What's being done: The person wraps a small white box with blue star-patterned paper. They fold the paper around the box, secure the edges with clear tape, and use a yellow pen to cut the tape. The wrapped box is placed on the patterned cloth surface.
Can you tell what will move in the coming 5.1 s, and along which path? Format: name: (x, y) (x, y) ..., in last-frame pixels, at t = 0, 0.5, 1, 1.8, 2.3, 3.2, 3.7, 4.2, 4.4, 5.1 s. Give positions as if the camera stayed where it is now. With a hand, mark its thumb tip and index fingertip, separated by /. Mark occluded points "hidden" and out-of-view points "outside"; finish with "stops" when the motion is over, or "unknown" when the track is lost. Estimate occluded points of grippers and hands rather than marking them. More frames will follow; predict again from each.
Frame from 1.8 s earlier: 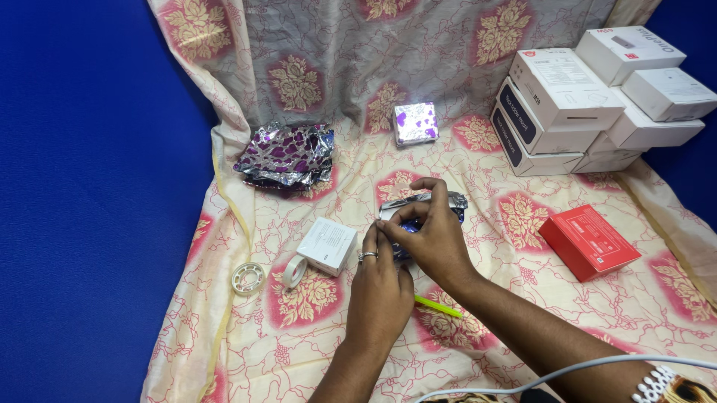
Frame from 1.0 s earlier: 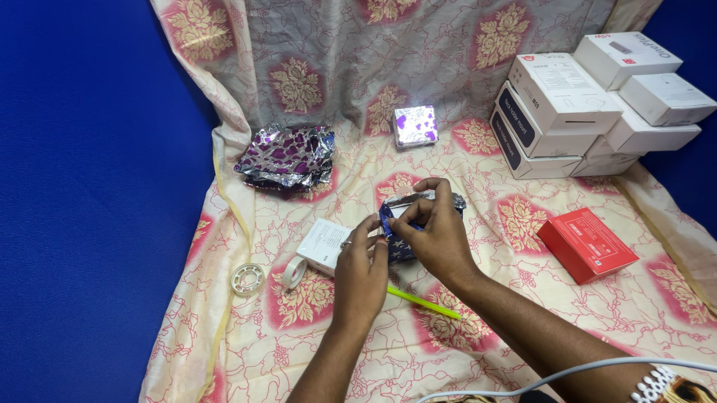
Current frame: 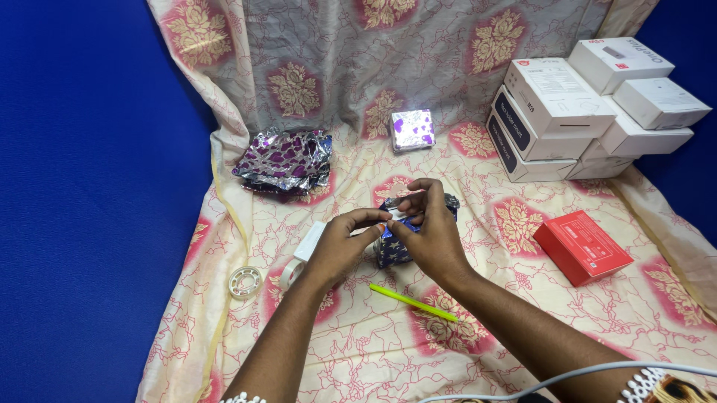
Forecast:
left hand: (383, 229)/(389, 217) (386, 231)/(377, 218) (388, 236)/(395, 231) (398, 241)/(402, 224) (397, 242)/(403, 224) (399, 235)/(403, 226) (395, 236)/(383, 229) (395, 236)/(372, 210) (397, 235)/(376, 207) (406, 235)/(369, 182)
right hand: (391, 223)/(411, 189) (418, 232)/(419, 197) (423, 213)/(429, 196) (411, 237)/(420, 242) (411, 238)/(421, 244) (414, 241)/(422, 246) (422, 243)/(418, 244) (419, 246)/(422, 247) (421, 244)/(431, 236) (447, 218)/(448, 214)

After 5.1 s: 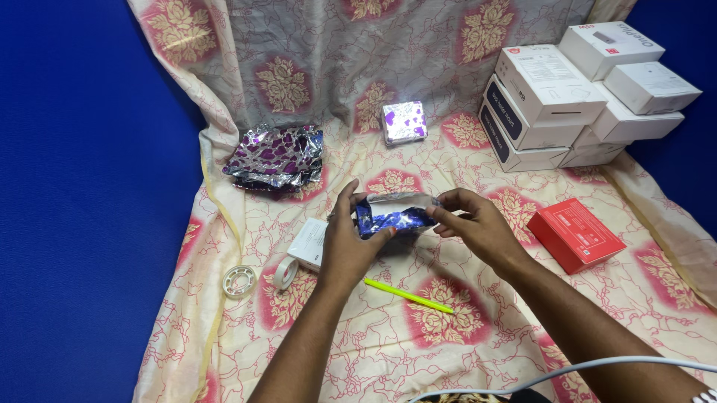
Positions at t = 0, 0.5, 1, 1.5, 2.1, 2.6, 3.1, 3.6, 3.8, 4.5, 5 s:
box in blue star-patterned paper: (398, 219) (398, 216) (402, 224) (400, 227) (399, 226) (402, 223) (413, 216) (418, 216) (418, 217) (411, 218) (401, 224)
left hand: (394, 230)/(354, 178) (389, 239)/(360, 172) (388, 244)/(357, 176) (387, 247)/(356, 179) (385, 247)/(354, 180) (398, 221)/(347, 175) (430, 221)/(430, 212) (419, 218)/(430, 204) (422, 217)/(425, 203) (394, 203)/(398, 176) (374, 198)/(375, 174)
right hand: (434, 211)/(436, 207) (434, 200)/(438, 190) (441, 186)/(445, 173) (434, 212)/(438, 182) (442, 203)/(445, 177) (444, 213)/(431, 205) (448, 210)/(432, 207) (447, 211)/(432, 207) (445, 210)/(433, 207) (424, 207)/(430, 208) (429, 204)/(434, 210)

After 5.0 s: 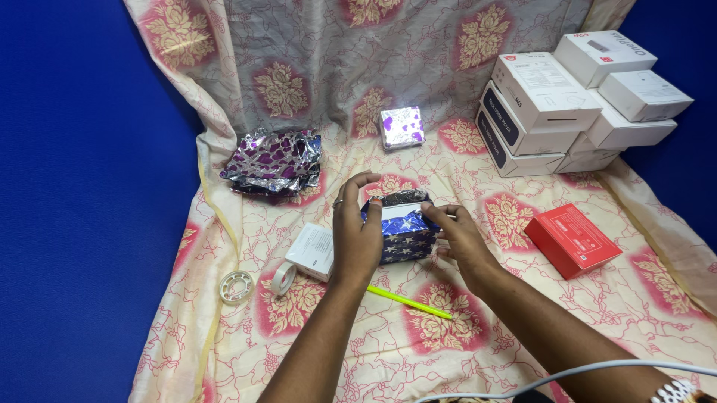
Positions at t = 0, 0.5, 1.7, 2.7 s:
yellow pen: (409, 302) (409, 302) (307, 239) (307, 229)
left hand: (376, 201)/(376, 177) (322, 254)/(312, 236) (277, 285)/(280, 273) (287, 287)/(284, 278)
right hand: (430, 207)/(434, 213) (420, 277)/(437, 285) (294, 267)/(295, 256) (298, 254)/(300, 255)

